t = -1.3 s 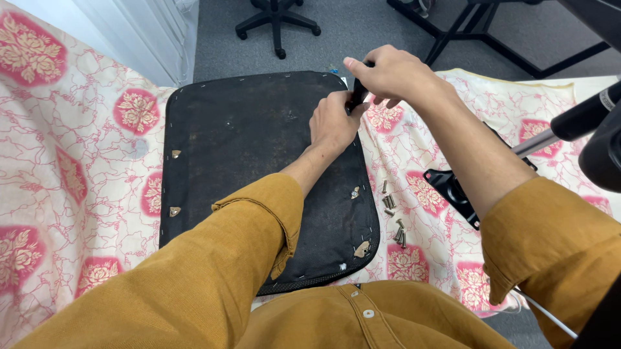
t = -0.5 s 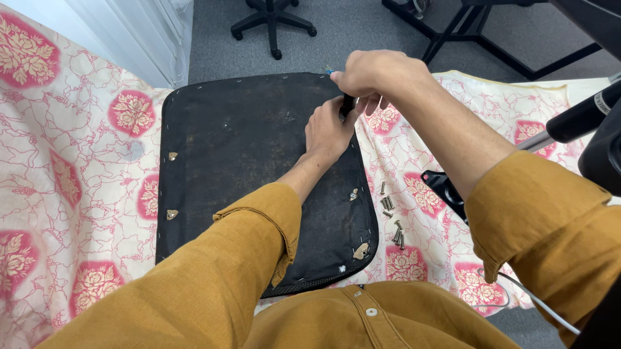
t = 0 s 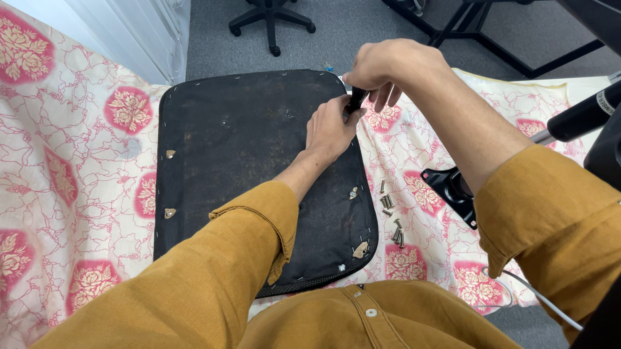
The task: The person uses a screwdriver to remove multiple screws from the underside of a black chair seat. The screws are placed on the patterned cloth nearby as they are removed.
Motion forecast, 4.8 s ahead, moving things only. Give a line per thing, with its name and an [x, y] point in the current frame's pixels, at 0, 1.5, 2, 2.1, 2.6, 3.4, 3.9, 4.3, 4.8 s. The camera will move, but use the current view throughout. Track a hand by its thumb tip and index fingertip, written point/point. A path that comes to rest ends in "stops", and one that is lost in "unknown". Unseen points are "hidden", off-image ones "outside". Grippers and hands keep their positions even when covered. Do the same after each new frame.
left hand: [361, 111]/[356, 105] [367, 116]/[359, 107] [368, 119]/[358, 112] [367, 122]/[357, 115] [356, 119]/[349, 115] [357, 117]/[347, 114] [355, 118]/[347, 114] [353, 120]/[345, 115] [356, 121]/[344, 119]
right hand: [351, 78]/[371, 91] [356, 84]/[362, 87] [362, 92]/[378, 106] [367, 97]/[375, 104] [352, 92]/[378, 86] [347, 80]/[367, 84] [355, 79]/[360, 84] [345, 75]/[351, 74] [344, 64]/[340, 76]

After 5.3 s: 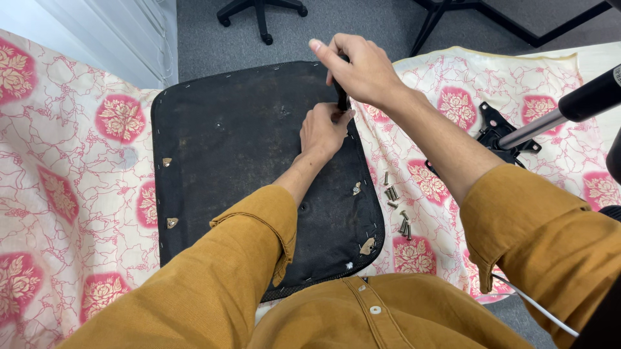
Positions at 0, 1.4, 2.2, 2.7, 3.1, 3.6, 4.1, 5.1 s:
black-handled screwdriver: [342, 92] [352, 84] [347, 91] [343, 90] [347, 82] [346, 88] [351, 93] [355, 90]
left hand: [353, 112]/[345, 118] [349, 115]/[347, 116] [351, 111]/[341, 116] [349, 103]/[342, 109] [351, 103]/[342, 103] [353, 104]/[350, 118] stops
right hand: [314, 46]/[331, 71] [338, 44]/[344, 74] [348, 81]/[345, 78] [338, 59]/[336, 63] [338, 51]/[358, 65] [322, 47]/[339, 47] [362, 79]/[349, 81] [351, 66]/[363, 71]

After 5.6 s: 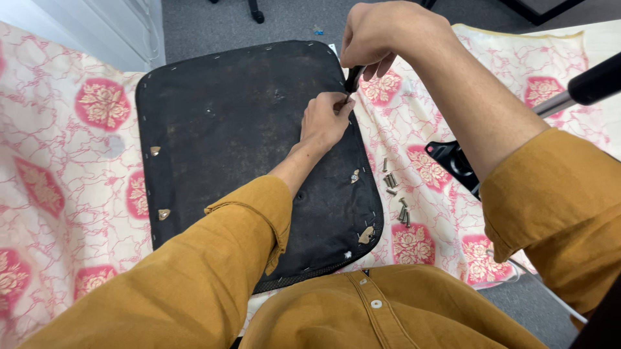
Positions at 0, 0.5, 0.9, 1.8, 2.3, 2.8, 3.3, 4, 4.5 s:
left hand: [351, 103]/[346, 101] [354, 102]/[350, 99] [353, 101]/[348, 100] [355, 107]/[348, 105] [352, 104]/[346, 104] [363, 98]/[351, 103] [359, 101]/[348, 108] [353, 104]/[346, 106] [355, 103]/[346, 115]
right hand: [357, 59]/[356, 57] [359, 67]/[354, 60] [356, 44]/[374, 67] [350, 71]/[350, 68] [342, 44]/[364, 61] [357, 72]/[347, 80] [333, 55]/[357, 70] [344, 54]/[365, 62] [364, 73]/[342, 77]

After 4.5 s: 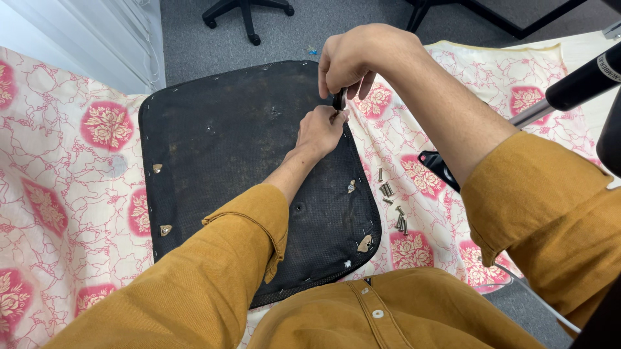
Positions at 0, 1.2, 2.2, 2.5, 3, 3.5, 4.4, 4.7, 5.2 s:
black-handled screwdriver: [339, 98] [337, 90] [347, 88] [348, 92] [344, 96] [336, 92] [332, 95] [327, 94] [333, 82]
left hand: [346, 114]/[338, 125] [339, 116]/[334, 122] [345, 113]/[340, 114] [344, 119]/[344, 116] [342, 113]/[339, 113] [342, 115]/[336, 119] [338, 119]/[337, 116] stops
right hand: [351, 85]/[331, 89] [318, 64]/[353, 82] [336, 65]/[356, 80] [348, 79]/[346, 74] [370, 80]/[340, 85] [328, 59]/[323, 58] [343, 73]/[331, 82] [309, 73]/[319, 70] [313, 66]/[329, 61]

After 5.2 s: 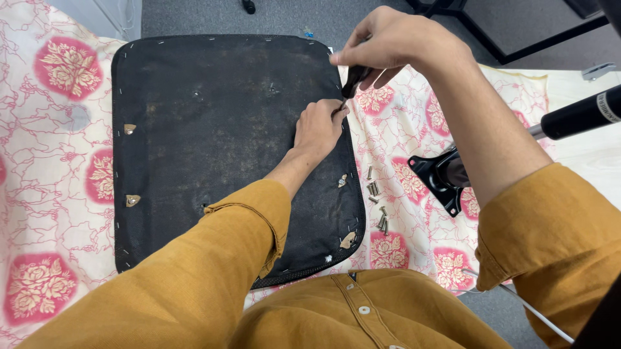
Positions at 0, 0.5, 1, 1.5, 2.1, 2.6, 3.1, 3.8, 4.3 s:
left hand: [345, 108]/[343, 111] [346, 108]/[337, 120] [348, 110]/[345, 109] [353, 107]/[346, 117] [354, 108]/[344, 107] [353, 108]/[345, 108] [348, 111]/[342, 108] [338, 199]/[324, 138] [341, 198]/[326, 136]
right hand: [338, 58]/[352, 57] [354, 57]/[366, 85] [361, 48]/[373, 61] [359, 72]/[351, 69] [345, 40]/[367, 62] [358, 76]/[353, 73] [365, 66]/[366, 76] [360, 58]/[359, 59] [378, 81]/[367, 66]

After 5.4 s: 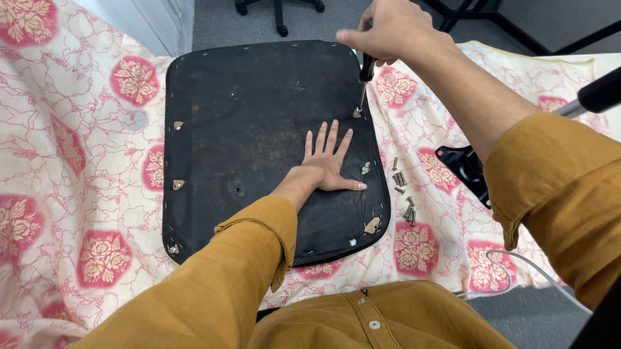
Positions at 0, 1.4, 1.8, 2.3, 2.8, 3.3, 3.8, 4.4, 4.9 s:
black-handled screwdriver: [367, 66] [372, 62] [369, 60] [370, 56] [373, 50] [378, 47] [375, 44] [376, 55] [372, 58]
left hand: [364, 191]/[349, 131] [377, 84]/[369, 89] [373, 85]/[369, 97] [370, 97]/[368, 105] [372, 93]/[370, 95] [374, 93]/[369, 99] [373, 90]/[366, 96] [373, 94]/[366, 91] [372, 94]/[362, 92]
right hand: [344, 38]/[367, 43] [365, 46]/[364, 34] [364, 41]/[369, 34] [354, 9]/[366, 26] outside/[373, 6] outside/[368, 26] outside/[367, 8] outside/[381, 17] [369, 26]/[387, 58]

